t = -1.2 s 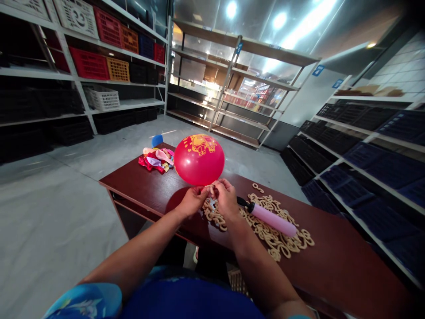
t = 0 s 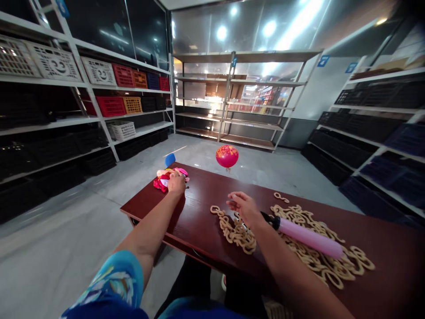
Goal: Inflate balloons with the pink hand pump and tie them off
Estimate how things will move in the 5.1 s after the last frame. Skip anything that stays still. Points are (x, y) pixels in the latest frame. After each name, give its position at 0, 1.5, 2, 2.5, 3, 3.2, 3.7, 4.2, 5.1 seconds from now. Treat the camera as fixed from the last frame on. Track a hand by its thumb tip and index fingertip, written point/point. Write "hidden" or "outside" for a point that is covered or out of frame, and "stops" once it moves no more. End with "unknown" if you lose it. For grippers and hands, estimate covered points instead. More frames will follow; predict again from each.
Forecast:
pink hand pump: (302, 235) (280, 228) (258, 229) (249, 224) (237, 223) (232, 216) (242, 202) (246, 200) (251, 198)
light pink balloon: hidden (200, 198) (199, 201) (198, 206) (196, 199) (189, 194) (165, 155) (189, 160) (170, 150)
left hand: (187, 178)/(187, 178) (210, 194)/(209, 191) (209, 196)/(209, 194) (212, 198)/(209, 196) (197, 189)/(205, 199) (199, 185)/(204, 194) (184, 158)/(185, 166) (208, 163)/(209, 172) (194, 150)/(196, 158)
right hand: (232, 195)/(233, 195) (285, 240)/(286, 223) (264, 240)/(265, 222) (256, 235)/(256, 218) (241, 235)/(244, 218) (236, 229)/(240, 211) (247, 214)/(251, 204) (246, 210)/(249, 199) (252, 208)/(255, 200)

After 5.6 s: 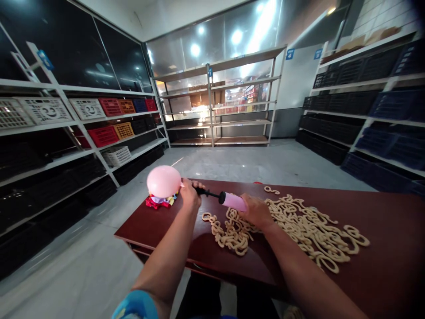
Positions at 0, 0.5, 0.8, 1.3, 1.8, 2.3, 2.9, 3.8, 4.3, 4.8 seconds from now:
light pink balloon: (163, 182) (177, 183) (147, 165) (167, 183) (175, 194) (159, 191) (150, 179) (176, 193) (164, 187) (148, 179)
left hand: (187, 176)/(191, 184) (200, 184)/(204, 193) (173, 168)/(177, 175) (191, 175)/(194, 185) (198, 186)/(200, 196) (184, 180)/(186, 190) (181, 174)/(181, 183) (201, 185)/(203, 193) (191, 183)/(192, 191) (182, 178)/(183, 187)

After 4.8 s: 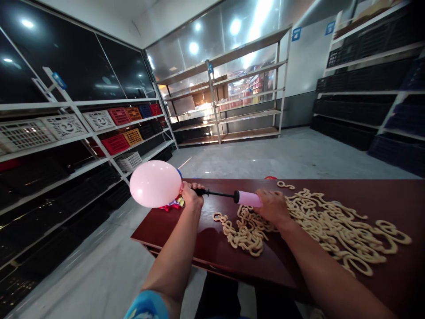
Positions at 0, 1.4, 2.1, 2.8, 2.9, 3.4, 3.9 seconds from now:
pink hand pump: (244, 198) (285, 242) stops
light pink balloon: (155, 183) (221, 178) (196, 191) (194, 186) (188, 190) (194, 187) (204, 189)
beige S-shaped hook: hidden hidden hidden hidden (222, 210) (226, 202) (216, 203)
right hand: (257, 203)/(257, 197) (217, 210)/(215, 209) (221, 218)/(223, 217) (223, 221)/(225, 222) (222, 207)/(225, 208) (225, 202)/(230, 200) (217, 198)/(221, 197)

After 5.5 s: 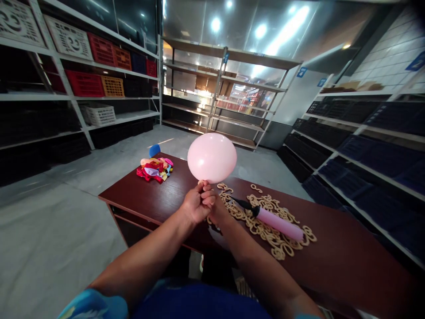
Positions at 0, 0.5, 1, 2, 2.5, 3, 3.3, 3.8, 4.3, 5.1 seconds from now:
light pink balloon: (212, 159) (213, 175) (206, 174) (207, 174) (208, 177) (197, 179) (198, 174) (241, 144) (236, 170) hidden
beige S-shaped hook: hidden hidden hidden (205, 194) (204, 194) (210, 193) (217, 178) (223, 157) hidden hidden
left hand: (206, 183)/(204, 184) (202, 186)/(204, 195) (207, 189)/(212, 191) (204, 193)/(208, 198) (204, 193)/(209, 196) (209, 200)/(209, 206) (207, 200)/(206, 207) (171, 166)/(170, 166) (165, 158)/(164, 160) (202, 198)/(208, 204)
right hand: (203, 193)/(198, 189) (212, 193)/(206, 192) (210, 189)/(209, 190) (211, 192)/(203, 192) (210, 194)/(205, 195) (217, 187)/(214, 185) (222, 177)/(221, 176) (227, 167)/(232, 163) (222, 188)/(222, 186) (208, 196)/(205, 192)

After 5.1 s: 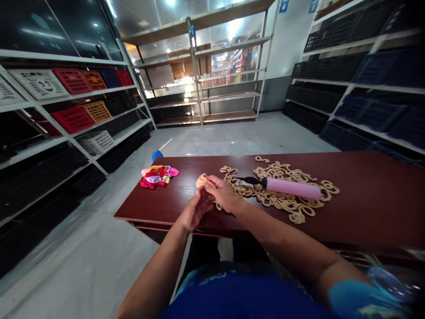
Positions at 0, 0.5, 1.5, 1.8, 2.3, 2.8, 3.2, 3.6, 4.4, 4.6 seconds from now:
pink hand pump: (286, 186) (283, 185) (234, 196) (232, 196) (230, 198) (221, 199) (214, 189) (222, 172) (230, 163) (231, 167)
peach balloon: (202, 182) (186, 189) (176, 191) (176, 191) (174, 195) (175, 196) (172, 189) (160, 161) (147, 116) (160, 130)
left hand: (199, 190)/(208, 193) (194, 182)/(196, 181) (186, 183)/(184, 180) (185, 184)/(182, 182) (186, 183)/(182, 182) (190, 185)/(186, 185) (177, 173)/(183, 178) (168, 145)/(175, 155) (172, 115)/(173, 129) (182, 128)/(183, 141)
right hand: (203, 187)/(200, 184) (265, 188)/(265, 175) (244, 205)/(239, 190) (243, 205)/(239, 190) (240, 205)/(237, 191) (232, 207)/(230, 194) (223, 199)/(221, 181) (232, 179)/(233, 172) (234, 176)/(237, 169) (235, 177)/(237, 171)

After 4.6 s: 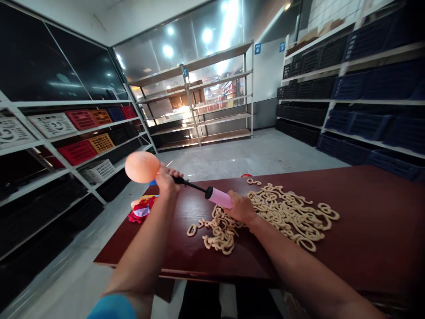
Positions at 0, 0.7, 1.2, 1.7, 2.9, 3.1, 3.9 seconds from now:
peach balloon: (142, 167) (143, 181) (123, 185) (115, 190) (119, 196) (134, 201) (150, 201)
left hand: (164, 162)/(166, 174) (169, 173)/(171, 185) (156, 174)/(160, 185) (152, 177)/(155, 189) (152, 183)/(158, 194) (162, 188)/(168, 198) (175, 188)/(182, 198)

